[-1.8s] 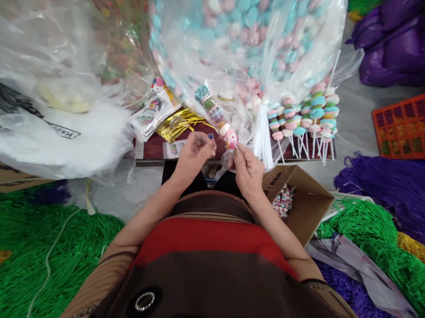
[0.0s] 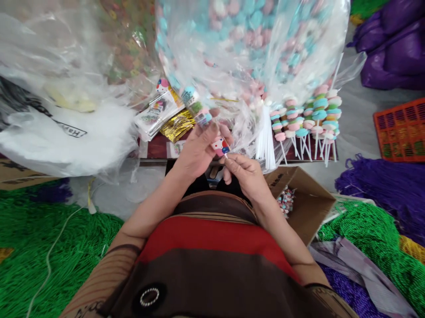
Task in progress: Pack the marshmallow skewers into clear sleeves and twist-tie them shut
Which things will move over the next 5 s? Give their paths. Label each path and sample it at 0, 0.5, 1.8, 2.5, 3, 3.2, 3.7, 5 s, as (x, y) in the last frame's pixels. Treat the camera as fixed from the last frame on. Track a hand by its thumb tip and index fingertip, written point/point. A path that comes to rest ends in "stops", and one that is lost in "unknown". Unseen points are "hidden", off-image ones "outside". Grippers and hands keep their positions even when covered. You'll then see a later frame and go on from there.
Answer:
marshmallow skewer in clear printed sleeve: (205, 120) (208, 122) (251, 136) (256, 136) (253, 136) (243, 141) (213, 129) (208, 138)
left hand: (220, 119)/(220, 121) (231, 148)/(220, 158) (243, 161)/(232, 169) (237, 152)/(228, 155) (240, 148)/(231, 157) (232, 145)/(233, 139) (214, 113)/(212, 116) (186, 93)/(197, 113)
right hand: (224, 159)/(218, 162) (234, 155)/(225, 158) (270, 114)/(259, 100) (278, 117)/(266, 105) (266, 118)/(262, 102) (241, 130)/(234, 116) (249, 136)/(241, 125) (225, 165)/(217, 158)

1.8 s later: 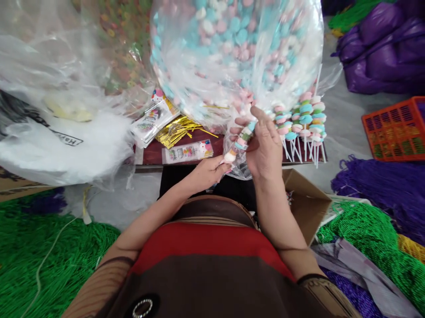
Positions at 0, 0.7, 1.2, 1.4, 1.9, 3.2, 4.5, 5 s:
marshmallow skewer in clear printed sleeve: (241, 141) (246, 140) (243, 141) (234, 145) (206, 135) (201, 143) stops
left hand: (235, 164)/(225, 172) (230, 156)/(221, 159) (230, 153)/(224, 161) (223, 150)/(225, 144) (206, 121)/(204, 123) (179, 103)/(190, 121) (178, 108)/(194, 112) (186, 112)/(198, 116)
right hand: (257, 120)/(247, 108) (265, 123)/(254, 112) (253, 124)/(250, 110) (230, 135)/(225, 122) (238, 141)/(232, 131) (219, 169)/(211, 163) (216, 171)/(210, 162) (214, 167)/(208, 155)

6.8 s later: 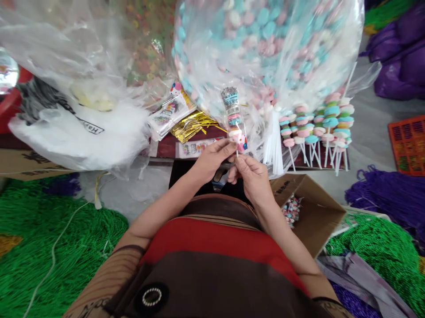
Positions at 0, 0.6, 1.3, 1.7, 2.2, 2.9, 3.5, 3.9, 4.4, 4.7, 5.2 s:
marshmallow skewer in clear printed sleeve: (234, 119) (230, 124) (252, 145) (253, 143) (209, 121) (190, 110) (219, 117) (221, 121) (236, 123) (230, 118) (228, 117)
gold twist tie: hidden hidden hidden hidden (221, 130) (229, 125) (221, 139) (217, 142) (224, 145) (224, 139) (221, 137)
left hand: (240, 139)/(234, 149) (234, 123)/(235, 128) (256, 160)/(237, 176) (244, 162)/(238, 166) (213, 133)/(210, 142) (197, 123)/(199, 135) (218, 139)/(216, 143) (215, 132)/(214, 146) (226, 140)/(221, 156) (222, 135)/(221, 146) (221, 132)/(216, 141)
right hand: (235, 156)/(229, 162) (236, 153)/(230, 163) (270, 142)/(250, 132) (244, 142)/(246, 134) (223, 132)/(222, 132) (232, 127)/(232, 131) (223, 142)/(224, 145) (216, 140)/(223, 146) (222, 143)/(222, 149) (225, 135)/(223, 143) (222, 138)/(218, 140)

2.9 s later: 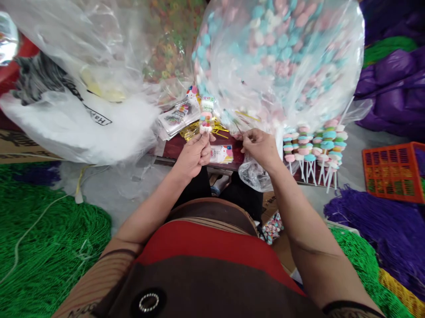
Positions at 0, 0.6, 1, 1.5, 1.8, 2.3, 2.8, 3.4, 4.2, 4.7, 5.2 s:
marshmallow skewer in clear printed sleeve: (207, 115) (233, 125) (235, 130) (252, 134) (244, 128) (242, 127) (261, 129) (263, 107) (245, 145) (298, 201) hidden
gold twist tie: (238, 133) (232, 147) (229, 150) (237, 154) (234, 147) (232, 145) (243, 144) (248, 135) (246, 160) hidden hidden
left hand: (210, 129)/(212, 140) (228, 146)/(227, 150) (227, 139)/(226, 154) (237, 149)/(233, 164) (233, 143)/(232, 154) (232, 140)/(227, 148) (235, 147)/(236, 148) (250, 143)/(243, 168) (254, 148)/(246, 161) (267, 193)/(281, 191) (218, 149)/(216, 146)
right hand: (240, 136)/(239, 140) (233, 150)/(234, 153) (230, 148)/(233, 154) (238, 152)/(233, 157) (237, 144)/(232, 150) (233, 146)/(228, 147) (241, 142)/(244, 152) (256, 135)/(248, 140) (251, 162)/(245, 165) (314, 187)/(308, 183) (304, 211)/(306, 218)

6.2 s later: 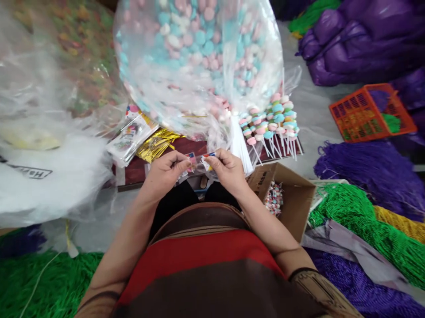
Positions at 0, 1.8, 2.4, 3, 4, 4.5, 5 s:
clear printed sleeve: (198, 165) hidden (198, 169) (203, 172) (202, 170) (204, 169) (196, 169)
pastel marshmallow skewer: hidden (250, 146) (236, 159) (239, 166) (237, 164) (233, 166) (224, 168)
right hand: (205, 156)/(212, 167) (259, 155)/(256, 157) (259, 159)/(254, 159) (262, 164)/(260, 165) (262, 164)/(260, 165) (259, 166)/(257, 166) (249, 166)/(247, 166)

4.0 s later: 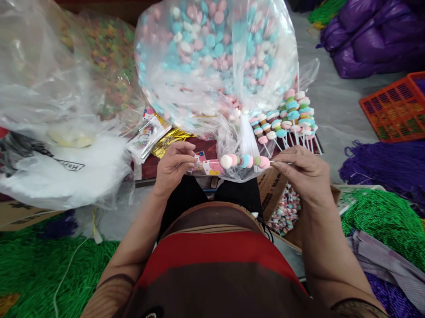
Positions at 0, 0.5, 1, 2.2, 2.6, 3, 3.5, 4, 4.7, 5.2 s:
clear printed sleeve: (210, 167) (211, 165) (205, 166) (206, 157) (192, 123) (186, 119) (173, 120) (180, 128) (210, 118) (197, 119)
pastel marshmallow skewer: (245, 162) (242, 164) (232, 165) (217, 162) (209, 142) (199, 137) (187, 133) (190, 140) (212, 125) (199, 125)
left hand: (195, 164)/(197, 163) (200, 162)/(201, 159) (203, 165)/(205, 163) (208, 159)/(207, 153) unknown
right hand: (271, 162)/(269, 163) (268, 164)/(267, 165) (258, 164)/(256, 165) (237, 173)/(239, 173) (228, 162)/(226, 161) (218, 160)/(214, 157) (213, 165)/(209, 165) (211, 165)/(207, 167) (213, 161)/(214, 170) (211, 166)/(211, 174)

